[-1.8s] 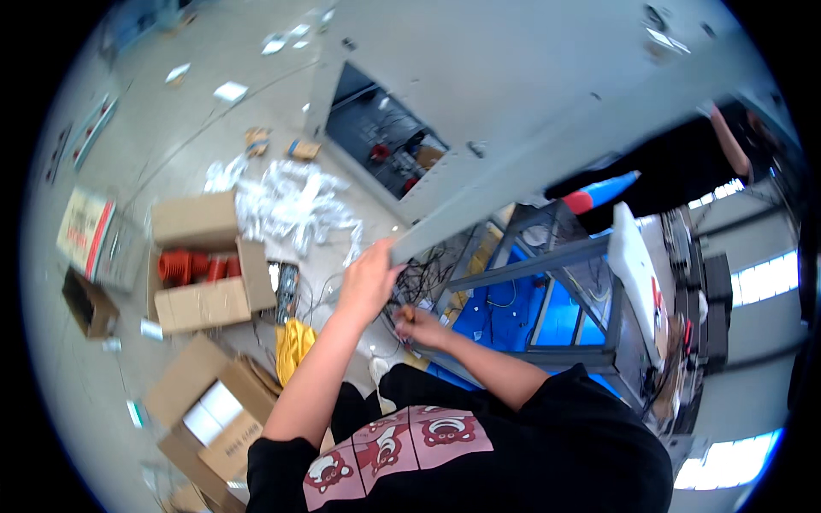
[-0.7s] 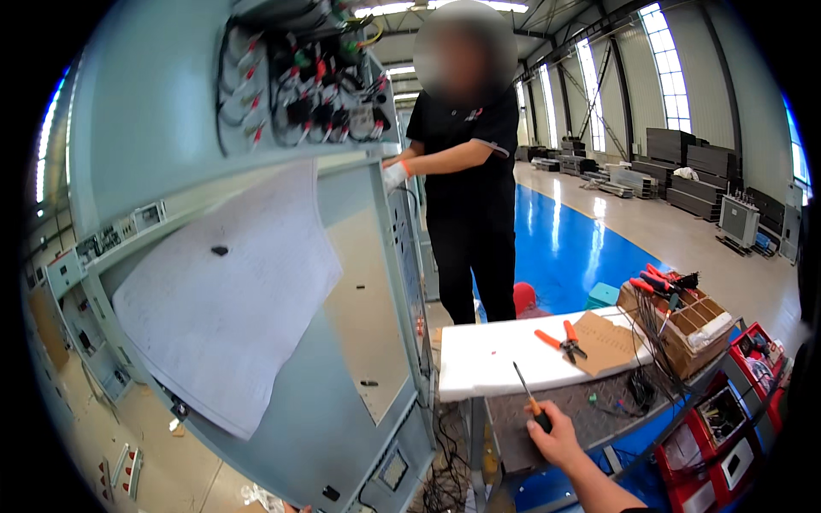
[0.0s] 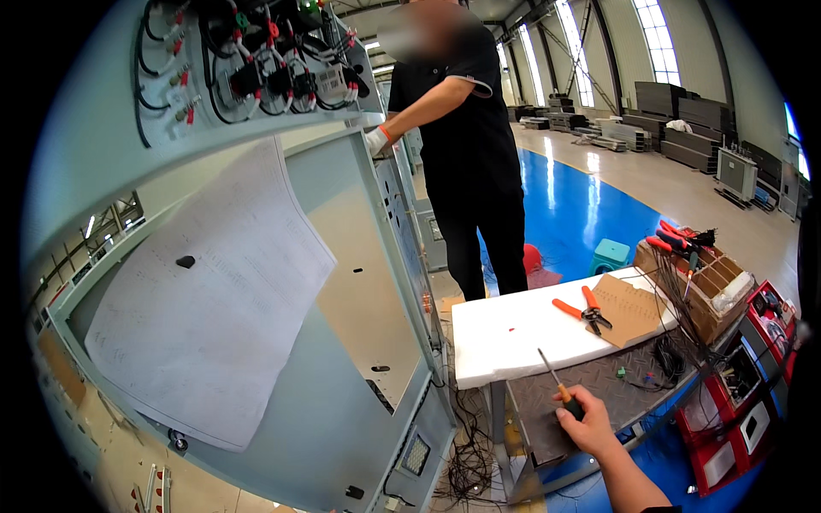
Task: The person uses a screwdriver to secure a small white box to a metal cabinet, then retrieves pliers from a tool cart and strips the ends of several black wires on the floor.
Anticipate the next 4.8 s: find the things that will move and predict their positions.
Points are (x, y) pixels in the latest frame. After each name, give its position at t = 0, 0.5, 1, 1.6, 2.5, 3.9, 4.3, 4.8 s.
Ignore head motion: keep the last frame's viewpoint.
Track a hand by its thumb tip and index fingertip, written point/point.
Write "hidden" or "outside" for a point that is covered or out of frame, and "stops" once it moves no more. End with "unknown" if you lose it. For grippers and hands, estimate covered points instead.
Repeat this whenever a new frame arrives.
screwdriver with dark green and orange handle: (563, 391) (570, 393) (562, 392) (616, 391) (634, 395) (632, 395) (631, 394) (620, 397)
left hand: outside/(322, 509) outside/(313, 504) (504, 465)/(498, 448) (549, 431)/(550, 431) stops
right hand: (560, 413)/(560, 400) (564, 412)/(564, 401) (565, 418)/(559, 410) (628, 404)/(619, 392) (645, 401)/(639, 392) (642, 402)/(636, 391) (642, 403)/(634, 388) (631, 408)/(622, 393)

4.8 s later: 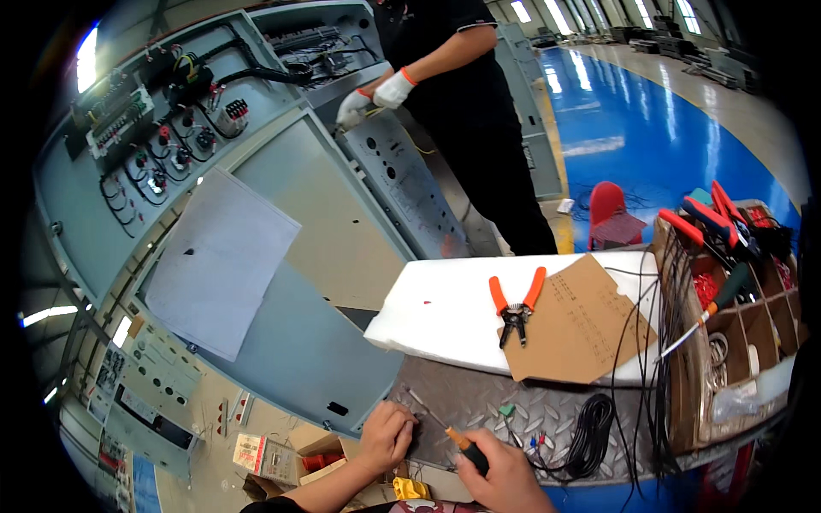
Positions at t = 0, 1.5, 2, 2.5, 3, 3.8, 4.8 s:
screwdriver with dark green and orange handle: (457, 439) outside hidden hidden hidden hidden hidden
left hand: (410, 422)/(412, 421) (495, 484)/(499, 484) (629, 460)/(646, 449) (612, 390)/(624, 367) unknown
right hand: (461, 461)/(467, 436) outside unknown

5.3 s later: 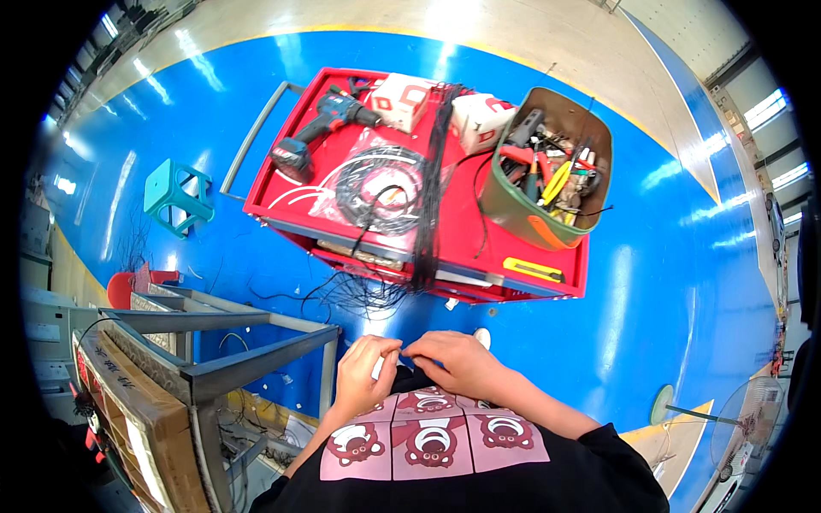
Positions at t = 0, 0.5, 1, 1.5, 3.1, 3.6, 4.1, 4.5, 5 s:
left hand: (393, 352)/(397, 346) (554, 321)/(558, 310) (577, 297)/(580, 288) (643, 261)/(644, 255) (584, 58)/(581, 54) (538, 38)/(534, 35) (502, 32)/(496, 28) (468, 22)/(462, 18) (467, 32)/(462, 30)
right hand: (419, 362)/(412, 355) (561, 337)/(551, 335) (586, 307)/(581, 303) (635, 247)/(631, 244) (582, 12)/(576, 10) unknown

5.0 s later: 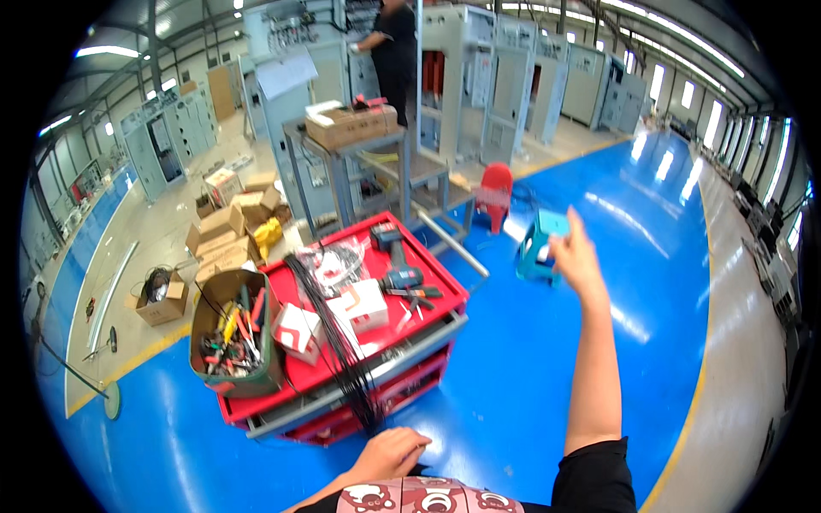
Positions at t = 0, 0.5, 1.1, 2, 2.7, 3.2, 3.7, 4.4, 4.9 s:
green tool basket with orange handle: (236, 333) (236, 333) (236, 333) (236, 333) (236, 333) (242, 333) (248, 336) stops
crimping tool with red and blue handles: (251, 315) (251, 315) (251, 315) (253, 322) (259, 322) (257, 309) (255, 295) (243, 310) (243, 310)
left hand: (424, 450)/(428, 442) (335, 404)/(336, 396) (294, 397)/(293, 388) (202, 369)/(198, 364) (206, 366)/(205, 359) (205, 356)/(200, 347) (213, 345)/(213, 339) stops
right hand: (562, 244)/(576, 216) (506, 251)/(516, 232) (312, 270)/(307, 261) (265, 318)/(259, 316) (275, 310)/(268, 307) (260, 328)/(253, 331) (258, 338)/(248, 336) (293, 294)/(285, 290) (281, 295)/(275, 291)

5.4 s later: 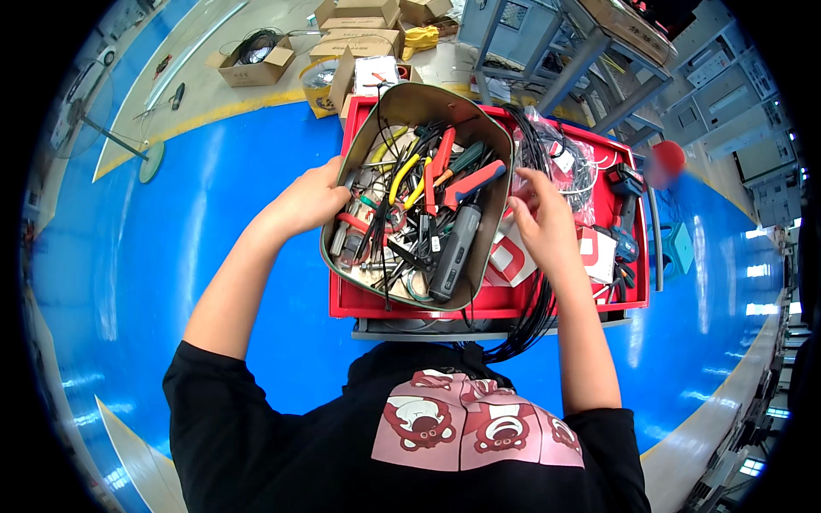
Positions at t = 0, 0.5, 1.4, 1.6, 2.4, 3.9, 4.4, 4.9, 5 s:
green tool basket with orange handle: (418, 199) (418, 197) (404, 200) (405, 199) (394, 193) (408, 204) stops
left hand: (344, 192)/(355, 165) (343, 188)/(358, 165) (330, 207)/(335, 185) (331, 203)/(335, 188) (318, 197)/(321, 177) (255, 221)/(265, 213) (265, 164)/(276, 158) (262, 110)/(269, 107) (268, 109)/(273, 109)
right hand: (510, 202)/(517, 174) (501, 213)/(512, 164) (485, 201)/(485, 162) (487, 205)/(486, 168) (520, 286)/(520, 265) (217, 210)/(209, 196) (264, 127)/(266, 125) (319, 73)/(318, 76) (338, 75)/(335, 77)

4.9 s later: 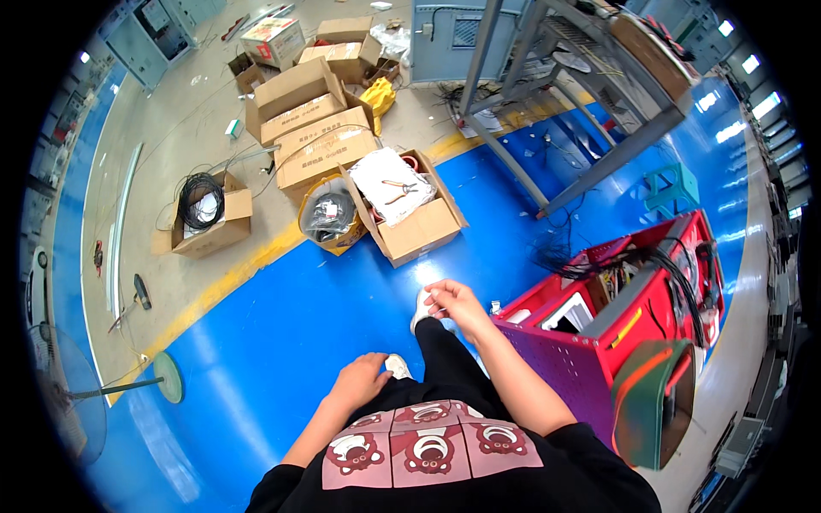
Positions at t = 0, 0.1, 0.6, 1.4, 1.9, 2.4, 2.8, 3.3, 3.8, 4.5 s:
orange-handled wire stripper pliers: (400, 190) (400, 190) (400, 190) (407, 205) (406, 185) (481, 335) outside outside outside (684, 439)
left hand: (389, 372)/(386, 358) (385, 361)/(381, 350) (376, 361)/(360, 351) (361, 344)/(341, 330) (382, 194)/(390, 204) (455, 316)/(440, 327) (496, 502)/(497, 496) outside (619, 503)/(619, 499) (661, 450)/(663, 441)
right hand: (434, 291)/(427, 290) (430, 261)/(424, 263) (400, 207)/(399, 211) (410, 204)/(411, 216) (408, 198)/(409, 202) (434, 361)/(478, 313) outside/(523, 510) outside outside (680, 445)/(677, 430)

